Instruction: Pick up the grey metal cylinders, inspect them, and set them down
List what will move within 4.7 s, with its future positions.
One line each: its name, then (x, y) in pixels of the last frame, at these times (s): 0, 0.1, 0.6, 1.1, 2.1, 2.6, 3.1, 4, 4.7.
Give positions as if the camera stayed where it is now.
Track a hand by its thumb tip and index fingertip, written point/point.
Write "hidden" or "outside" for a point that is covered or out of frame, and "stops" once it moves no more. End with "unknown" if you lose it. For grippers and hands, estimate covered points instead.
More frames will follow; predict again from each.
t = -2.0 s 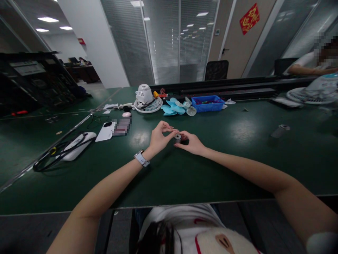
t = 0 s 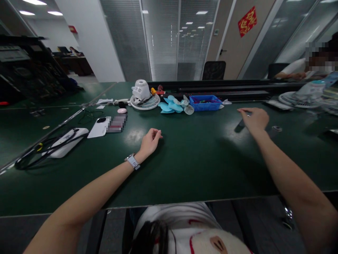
grey metal cylinder: (242, 123) (242, 123) (242, 123) (242, 123) (201, 125) (172, 140) (172, 140) hidden (247, 121)
left hand: (160, 131)/(160, 133) (160, 131)/(160, 133) (161, 131)/(160, 133) (160, 131)/(159, 133) (153, 130)/(155, 129) (173, 138)/(172, 129) (166, 142)/(165, 132) (159, 133)/(161, 132) (185, 174)/(191, 169)
right hand: (237, 110)/(238, 109) (247, 111)/(250, 111) (248, 114)/(251, 113) unknown

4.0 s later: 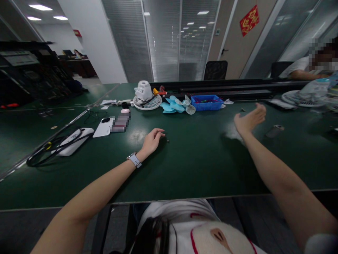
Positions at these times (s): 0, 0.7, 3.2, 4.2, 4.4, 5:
grey metal cylinder: hidden (247, 120) (247, 120) (234, 118) (195, 125) (180, 140)
left hand: (161, 132)/(163, 131) (187, 171)/(193, 166) (180, 160)/(179, 159) (167, 141)/(169, 141) (169, 138)/(171, 135) (182, 136)/(183, 133)

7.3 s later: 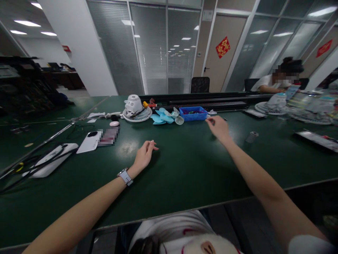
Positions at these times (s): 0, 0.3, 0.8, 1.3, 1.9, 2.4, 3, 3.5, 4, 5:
left hand: (153, 142)/(155, 145) (154, 142)/(156, 146) (154, 142)/(156, 145) (146, 139)/(147, 142) (154, 144)/(152, 149) (180, 188)/(171, 187) (181, 187)/(172, 186) (177, 187)/(173, 185) unknown
right hand: (206, 123)/(205, 123) (220, 124)/(221, 124) (221, 124)/(222, 125) (217, 125)/(221, 125) (213, 130)/(219, 130) (212, 130)/(219, 130) (212, 130)/(221, 128) (170, 168)/(168, 157) (170, 161)/(167, 148) (210, 129)/(214, 127)

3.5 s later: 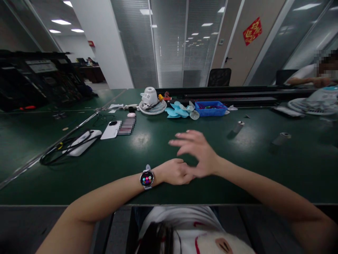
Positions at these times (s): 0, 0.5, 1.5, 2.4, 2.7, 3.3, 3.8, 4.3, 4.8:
grey metal cylinder: (238, 127) (238, 127) (237, 126) (183, 143) (182, 142) (215, 122) (234, 126) stops
right hand: (185, 161)/(183, 150) (185, 154)/(184, 141) (228, 126)/(234, 124) (178, 148)/(178, 142) (178, 148)/(177, 140) (209, 125)/(213, 120) (230, 123)/(241, 117) (170, 146)/(171, 145) (236, 118)/(237, 119)

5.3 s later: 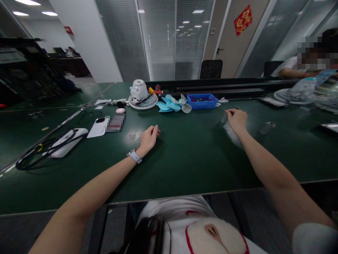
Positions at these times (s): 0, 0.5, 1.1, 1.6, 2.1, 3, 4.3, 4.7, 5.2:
grey metal cylinder: (225, 118) (225, 118) (225, 118) (225, 118) (225, 118) (174, 134) (223, 115) stops
left hand: (157, 126)/(159, 133) (172, 140)/(169, 143) (181, 167)/(180, 164) (186, 161)/(183, 160) (185, 162)/(179, 161) (174, 130)/(173, 127) (158, 129)/(161, 132) (152, 128)/(155, 129) (150, 131)/(155, 135)
right hand: (227, 110)/(227, 111) (228, 111)/(228, 112) (162, 175)/(149, 163) (187, 129)/(188, 110) (218, 119)/(236, 106) (172, 142)/(172, 130) (217, 117)/(223, 113) (212, 115)/(220, 104) (170, 137)/(168, 136)

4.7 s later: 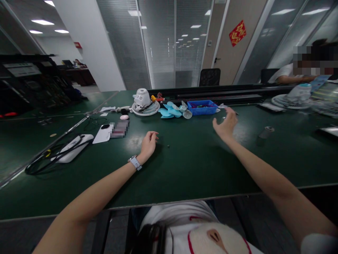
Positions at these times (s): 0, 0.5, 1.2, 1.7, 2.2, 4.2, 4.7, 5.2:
grey metal cylinder: (223, 121) (223, 123) (223, 123) (224, 121) (226, 122) (176, 140) stops
left hand: (155, 134)/(158, 134) (153, 136)/(158, 140) (156, 137)/(159, 141) (156, 138)/(159, 142) (150, 137)/(152, 140) unknown
right hand: (212, 121)/(219, 110) (172, 141)/(171, 141) (226, 117)/(226, 116) (219, 124)/(225, 120) (221, 123)/(227, 121) (174, 146)/(173, 138) stops

